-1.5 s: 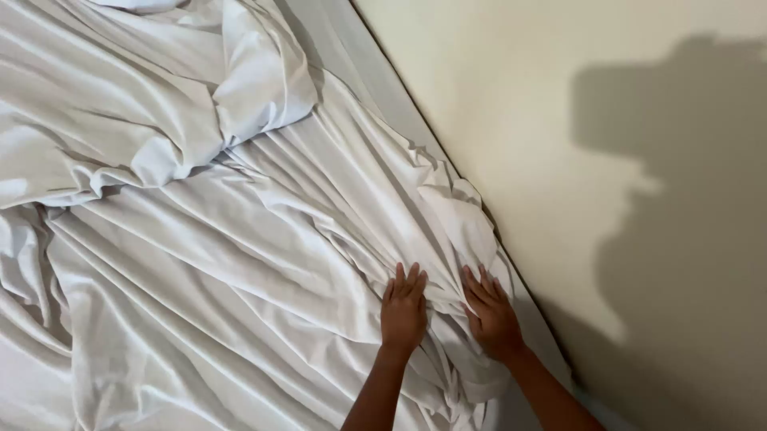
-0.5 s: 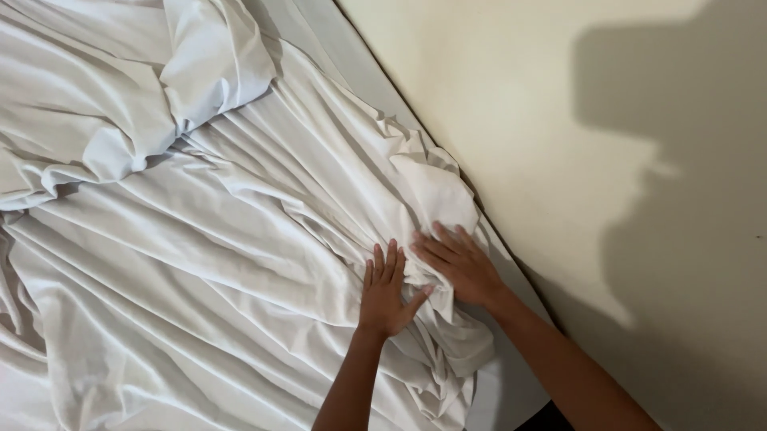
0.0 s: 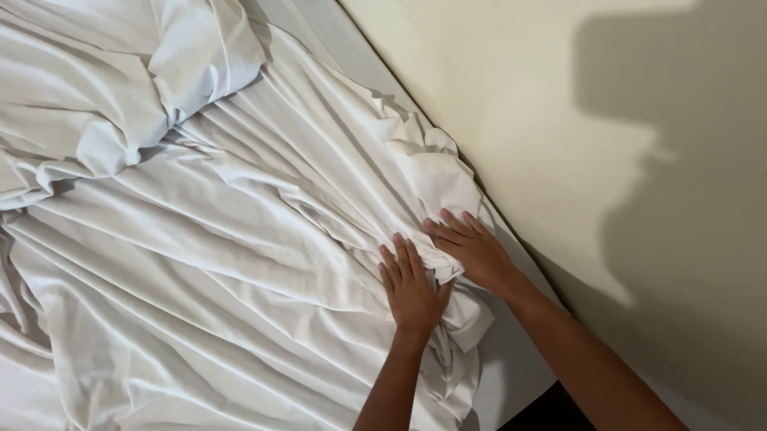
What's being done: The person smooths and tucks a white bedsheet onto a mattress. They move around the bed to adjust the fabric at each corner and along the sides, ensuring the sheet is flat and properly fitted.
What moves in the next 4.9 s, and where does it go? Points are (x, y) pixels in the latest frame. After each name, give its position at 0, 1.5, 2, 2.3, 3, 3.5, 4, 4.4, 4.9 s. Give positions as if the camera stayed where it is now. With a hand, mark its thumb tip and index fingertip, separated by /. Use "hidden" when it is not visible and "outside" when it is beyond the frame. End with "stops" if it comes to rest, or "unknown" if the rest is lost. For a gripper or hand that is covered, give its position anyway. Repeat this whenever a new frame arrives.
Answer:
white bedsheet: (216, 233) (246, 216) (254, 211) (252, 217) (265, 243) (261, 243) (263, 232) (262, 232) (258, 223)
left hand: (449, 283)/(405, 240) (473, 296)/(444, 247) (474, 301)/(446, 252) (475, 302)/(445, 253) (491, 291)/(460, 241) (481, 287)/(455, 236) (477, 294)/(450, 245) (477, 290)/(450, 242) (461, 260)/(433, 210)
right hand: (446, 252)/(431, 237) (465, 267)/(466, 234) (469, 273)/(471, 237) (476, 268)/(473, 238) (486, 272)/(488, 231) (485, 263)/(486, 226) (480, 271)/(482, 234) (475, 265)/(479, 231) (471, 241)/(457, 200)

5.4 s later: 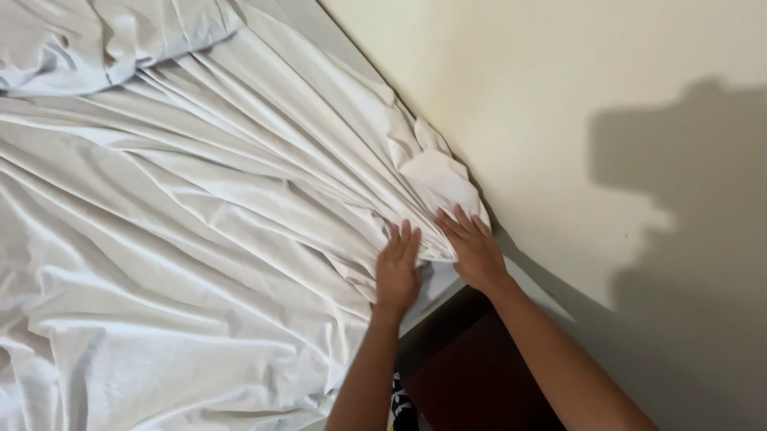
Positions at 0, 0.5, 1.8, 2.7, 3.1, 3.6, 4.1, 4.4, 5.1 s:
white bedsheet: (204, 215) (176, 213) (147, 213) (148, 235) stops
left hand: (412, 265)/(417, 228) (412, 280)/(399, 244) (390, 294)/(384, 278) outside outside outside outside outside outside
right hand: (460, 259)/(436, 220) (439, 264)/(435, 211) (439, 284)/(429, 253) outside outside outside outside outside outside

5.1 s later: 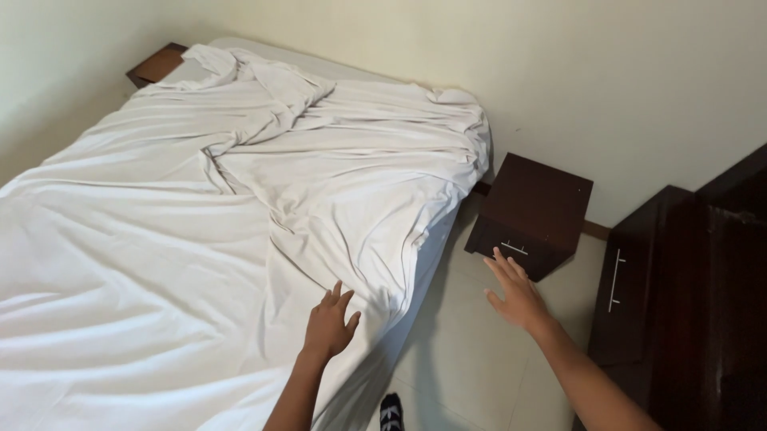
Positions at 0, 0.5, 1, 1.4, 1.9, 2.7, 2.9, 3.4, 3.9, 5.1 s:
white bedsheet: (228, 239) (228, 239) (228, 239) (228, 239) (312, 191) (312, 195) (306, 198) (286, 226) (262, 266) (260, 265)
left hand: (357, 315)/(350, 292) (367, 278)/(361, 262) (396, 247)/(379, 229) (418, 239)/(393, 219) (402, 242)/(401, 232) (432, 264)/(430, 254) (418, 272)/(413, 256) (382, 324)/(364, 291) (372, 318)/(363, 305) (386, 313)/(378, 287)
right hand: (487, 292)/(487, 259) (454, 262)/(451, 233) (432, 254)/(418, 224) (429, 238)/(407, 216) (415, 235)/(402, 210) (444, 260)/(430, 249) (442, 270)/(425, 255) (395, 302)/(386, 278) (383, 316)/(371, 302) (393, 297)/(385, 291)

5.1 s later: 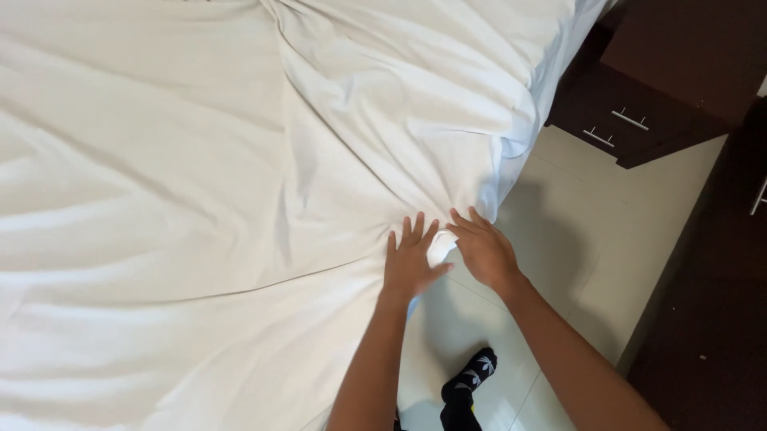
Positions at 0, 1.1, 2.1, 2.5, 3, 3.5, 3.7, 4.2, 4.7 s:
white bedsheet: (234, 180) (181, 221) (146, 331) (126, 337) (110, 342) (65, 364) (64, 365) (93, 351) (110, 362)
left hand: (448, 268)/(438, 220) (381, 378)/(365, 330) outside outside/(294, 425) outside outside outside outside outside
right hand: (462, 240)/(448, 226) (448, 352)/(436, 301) (407, 414)/(375, 388) outside/(373, 395) outside outside outside outside/(271, 427) (320, 427)/(286, 390)

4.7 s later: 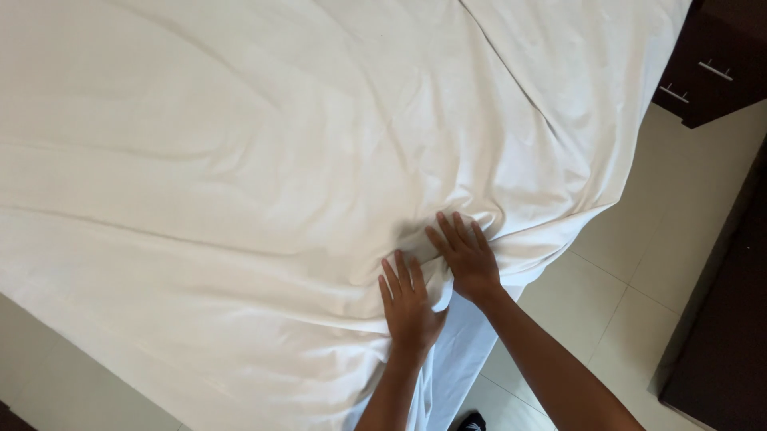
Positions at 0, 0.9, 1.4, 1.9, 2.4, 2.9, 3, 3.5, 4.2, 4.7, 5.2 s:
white bedsheet: (300, 180) (285, 153) (252, 148) (236, 145) (210, 153) (149, 63) stops
left hand: (447, 299)/(413, 257) (430, 277)/(426, 251) (442, 300)/(442, 267) (443, 322)/(456, 285) (435, 361)/(440, 327) (330, 430)/(333, 393) outside/(295, 398) outside outside outside outside
right hand: (460, 257)/(429, 225) (462, 262)/(446, 240) (471, 283)/(461, 252) (500, 309)/(466, 272) (489, 349)/(465, 310) (433, 429)/(421, 389) outside/(403, 401) outside outside/(11, 382) outside outside

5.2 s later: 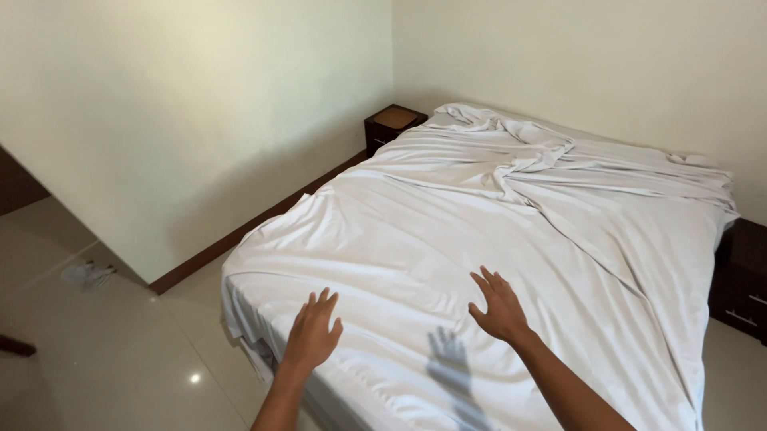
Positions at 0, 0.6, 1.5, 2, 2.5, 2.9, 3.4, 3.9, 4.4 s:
left hand: (338, 321)/(333, 294) (252, 282)/(253, 260) (233, 227)/(233, 211) (235, 213)/(238, 198) (225, 190)/(230, 177) (220, 177)/(225, 163) (226, 159)/(232, 148) (260, 138)/(267, 128) (290, 117)/(298, 109)
right hand: (470, 306)/(473, 274) (385, 273)/(391, 245) (341, 225)/(348, 203) (334, 218)/(343, 198) (315, 206)/(326, 188) (309, 190)/(319, 173) (307, 173)/(317, 157) (330, 167)/(343, 152) (345, 150)/(359, 139)

